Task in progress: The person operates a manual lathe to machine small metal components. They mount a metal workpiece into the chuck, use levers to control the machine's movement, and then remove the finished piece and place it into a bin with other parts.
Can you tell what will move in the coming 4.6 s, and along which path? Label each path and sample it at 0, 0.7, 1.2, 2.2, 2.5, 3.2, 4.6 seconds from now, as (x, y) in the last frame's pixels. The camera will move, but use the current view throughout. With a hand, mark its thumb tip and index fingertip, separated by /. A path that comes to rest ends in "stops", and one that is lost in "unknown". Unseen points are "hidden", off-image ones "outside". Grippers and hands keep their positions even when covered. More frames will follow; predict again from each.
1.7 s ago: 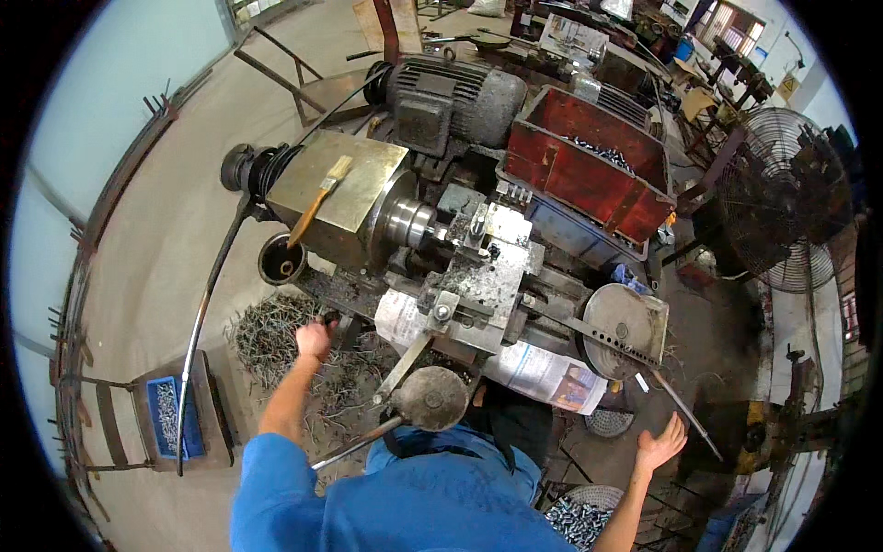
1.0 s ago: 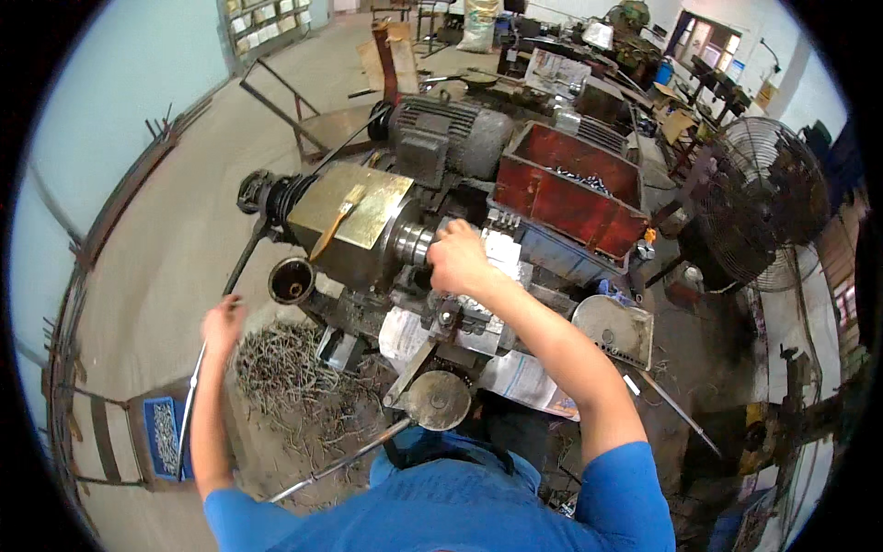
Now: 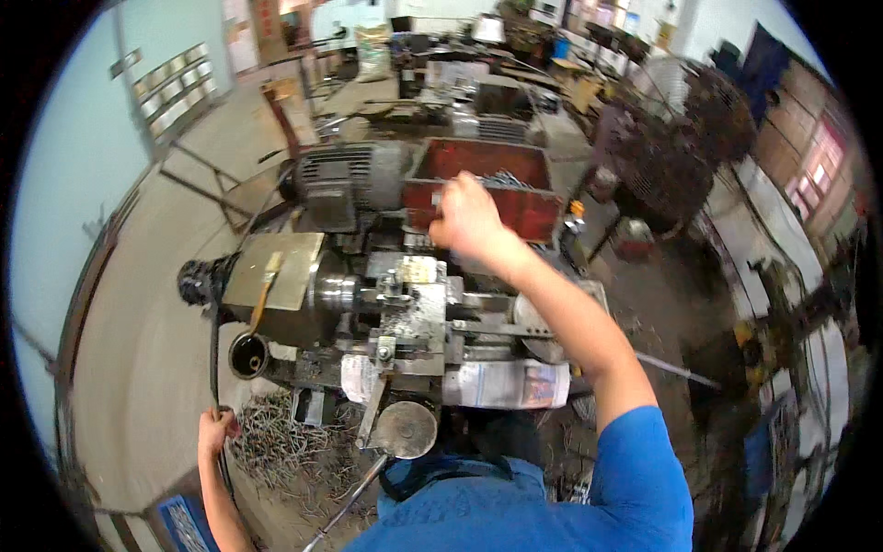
long curved chuck clamping lever: (215, 373) (200, 349) (193, 374) (209, 439) (209, 439) (218, 421) (190, 403)
long steel carriage feed lever: (673, 368) (673, 368) (673, 368) (673, 368) (673, 368) (673, 368) (655, 362)
small metal workpiece: hidden hidden (617, 470) (415, 386) (387, 364) (371, 290) (368, 295)
left hand: (228, 413)/(229, 418) (206, 399)/(211, 401) (205, 416)/(199, 412) (414, 389)/(413, 395) (376, 373)/(371, 376) (238, 464)/(224, 458) (290, 415)/(287, 410)
right hand: (442, 230)/(449, 213) (615, 496)/(618, 486) (604, 494)/(610, 486) (433, 420)/(417, 399) (412, 397)/(389, 377) (376, 312)/(373, 301) (644, 370)/(647, 348)

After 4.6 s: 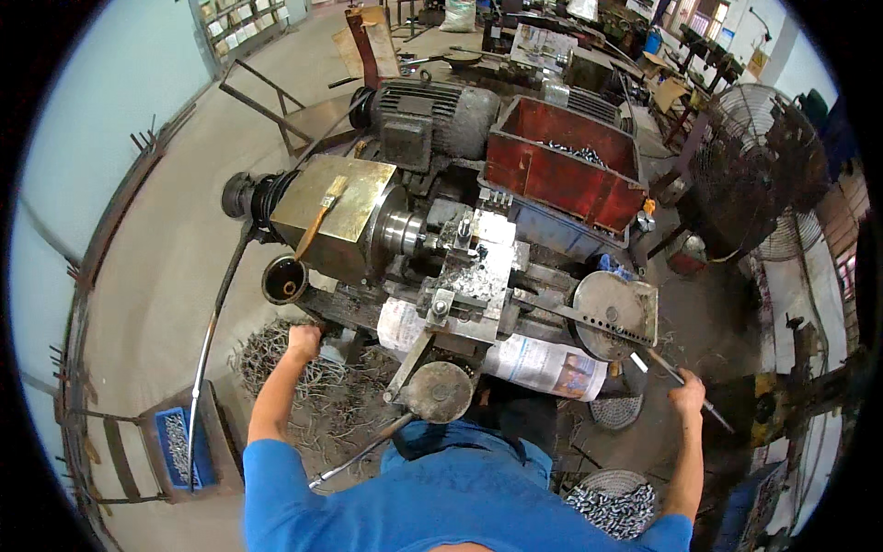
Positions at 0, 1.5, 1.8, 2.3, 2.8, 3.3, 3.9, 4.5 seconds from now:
long curved chuck clamping lever: (212, 322) (212, 322) (212, 322) (212, 322) (224, 350) (240, 338) stops
long steel carriage feed lever: (691, 388) (672, 407) (683, 401) stops
left hand: (315, 346)/(313, 340) (351, 402)/(352, 388) (334, 340)/(318, 342) (335, 344)/(321, 344) (234, 345)/(225, 352) (255, 355)/(245, 358) (251, 356)/(247, 359) (446, 251)/(444, 209)
right hand: (674, 390)/(683, 370) (667, 415)/(682, 401) (642, 410)/(667, 386) (597, 349)/(600, 319) (437, 262)/(439, 250) (432, 255)/(433, 239) (456, 242)/(461, 232) (559, 239)/(504, 178)

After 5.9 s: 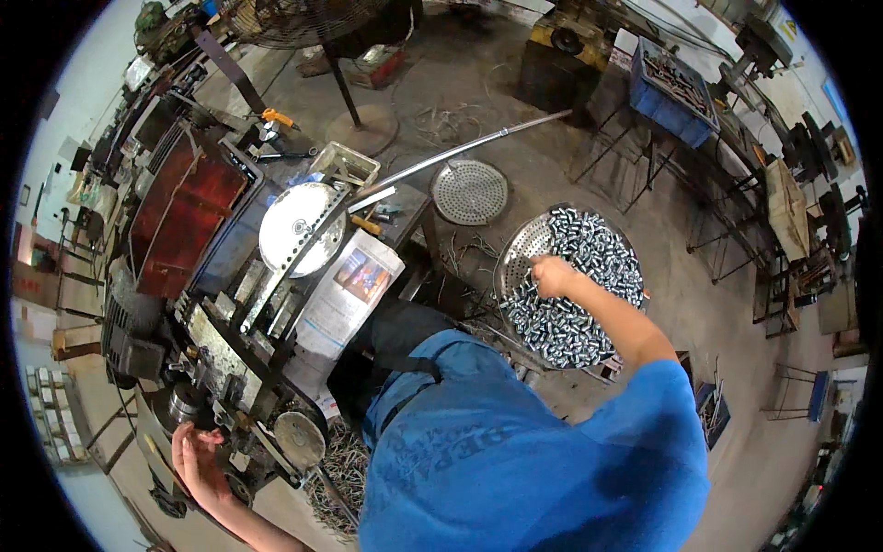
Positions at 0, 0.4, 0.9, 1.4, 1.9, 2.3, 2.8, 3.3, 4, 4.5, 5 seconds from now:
long steel carriage feed lever: (476, 142) (476, 142) (476, 142) (476, 142) (476, 142) (476, 142) hidden hidden (476, 140) (479, 213) (457, 246)
small lathe switch handle: (297, 482) (297, 482) (297, 482) (297, 482) (297, 482) (297, 482) (297, 482) (297, 482) (288, 479) (274, 481) (274, 481)
small metal workpiece: hidden (530, 267) (300, 353) (257, 393) (208, 390) (200, 363) (199, 369) (201, 365) (204, 376) stops
left hand: (183, 441)/(187, 423) (199, 431)/(203, 414) (268, 382)/(288, 381) (242, 412)/(261, 415) (210, 460)/(209, 452) outside outside outside (303, 484)/(299, 482) (333, 493)/(329, 484) (365, 482)/(360, 475)
right hand: (542, 286)/(542, 279) (536, 282)/(536, 273) (348, 375)/(298, 361) (280, 413)/(246, 418) (226, 404)/(206, 405) (218, 381)/(210, 374) (210, 390)/(203, 383) (206, 386)/(198, 381) (383, 184)/(364, 167) (504, 246)/(505, 231) (482, 297)/(483, 277)

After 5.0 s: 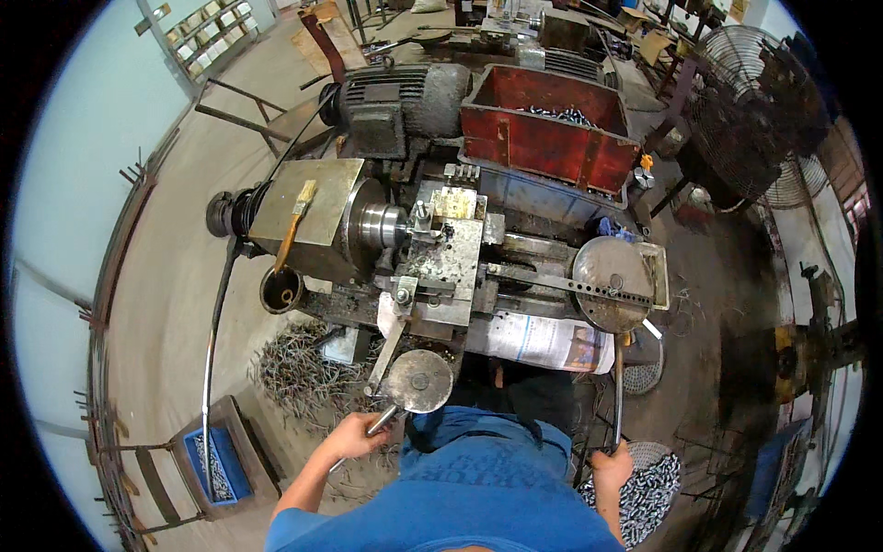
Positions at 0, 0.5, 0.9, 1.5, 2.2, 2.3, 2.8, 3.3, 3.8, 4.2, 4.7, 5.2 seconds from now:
long curved chuck clamping lever: (211, 352) (211, 352) (211, 352) (211, 352) (235, 331) (237, 328) (226, 318) (222, 303) (220, 377) stops
long steel carriage feed lever: (618, 400) (702, 367) (698, 370) (703, 369) (703, 369) (703, 369) (703, 369) (703, 369) (703, 369) (703, 369) (703, 369) hidden
small metal workpiece: (410, 228) (410, 228) (410, 228) (394, 224) (434, 191) (480, 133) hidden hidden hidden hidden hidden hidden
small metal workpiece: hidden hidden hidden hidden hidden hidden hidden (620, 463) (566, 373) (430, 343) (375, 306) (412, 216)
left hand: (389, 439)/(389, 428) (328, 340)/(316, 339) (341, 346)/(329, 348) (207, 340)/(208, 342) (254, 365)/(250, 363) (255, 364)/(254, 361) (237, 364)/(238, 355) (232, 344)/(232, 339) (376, 334)/(380, 324) (427, 335)/(440, 353) (373, 315)/(374, 315) (232, 376)/(223, 369)
right hand: (601, 452)/(614, 443) (693, 365)/(708, 345) (655, 346)/(664, 326) (407, 253)/(406, 242) (436, 215)/(440, 204) (483, 168)/(480, 152) (672, 337)/(679, 312) (608, 475)/(613, 472) (574, 401)/(566, 378) (451, 382)/(432, 358) (419, 333)/(392, 314) (419, 247)/(420, 234)

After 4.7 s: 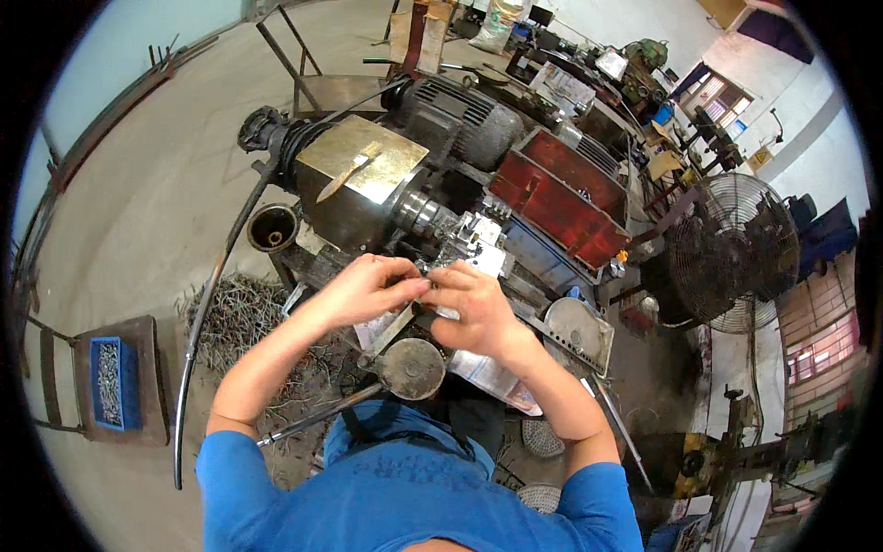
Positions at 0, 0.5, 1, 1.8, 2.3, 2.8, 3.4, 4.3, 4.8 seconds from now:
long curved chuck clamping lever: (211, 283) (211, 283) (188, 246) (198, 246) (198, 246) (198, 246) (198, 246) (198, 246) (223, 261)
long steel carriage feed lever: (624, 432) hidden hidden (630, 437) (571, 448) (545, 442) (620, 433) (630, 436) (630, 436)
metal lathe carriage with tool posts: (473, 262) (473, 262) (473, 262) (473, 262) (445, 270) (446, 266) (449, 272) (469, 271) (469, 271)
small metal workpiece: (425, 280) (447, 222) (444, 227) (446, 228) (446, 228) (446, 228) (446, 228) (446, 228) (426, 221)
left hand: (426, 287)/(414, 289) (208, 291)/(198, 280) (161, 290)/(157, 287) (281, 306)/(278, 298) (310, 364)/(306, 348) (342, 409)/(334, 401) (292, 299)/(284, 289) (255, 253)/(251, 244) (221, 290)/(201, 295)
right hand: (447, 318)/(433, 294) (440, 250)/(444, 240) (439, 249)/(446, 242) (595, 392)/(603, 371) (565, 481)/(578, 476) (521, 484)/(536, 478) (604, 433)/(622, 418) (467, 266)/(467, 248) (423, 247)/(425, 242)

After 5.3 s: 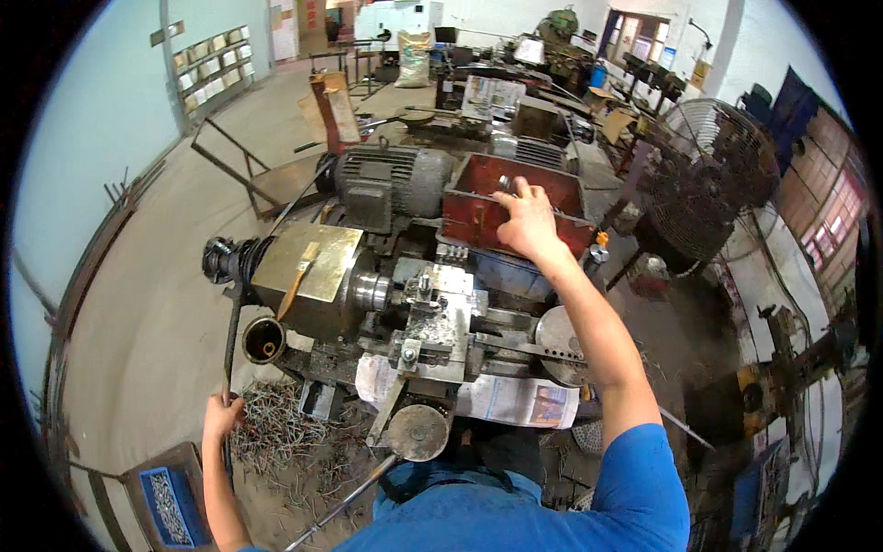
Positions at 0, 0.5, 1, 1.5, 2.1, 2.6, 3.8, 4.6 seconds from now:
long curved chuck clamping lever: (228, 373) (223, 351) (283, 370) (283, 370) (283, 370) (283, 370) (182, 372) (194, 384)
long steel carriage feed lever: (676, 421) (676, 421) (676, 421) (676, 421) (676, 421) (676, 421) (676, 421) (651, 423)
small metal workpiece: hidden hidden (591, 517) (537, 416) (466, 379) (417, 280) (420, 290) (386, 299)
left hand: (240, 401)/(238, 405) (218, 398)/(210, 389) (311, 391)/(307, 364) (438, 410)/(435, 390) (453, 393)/(438, 401) (257, 371)/(258, 367) (174, 396)/(171, 390) (285, 421)/(276, 417)
right hand: (503, 231)/(498, 204) (631, 448)/(635, 435) (589, 521)/(598, 516) (558, 456)/(561, 422) (472, 421)/(454, 398) (409, 319)/(413, 308) (419, 316)/(410, 297) (650, 440)/(660, 425)

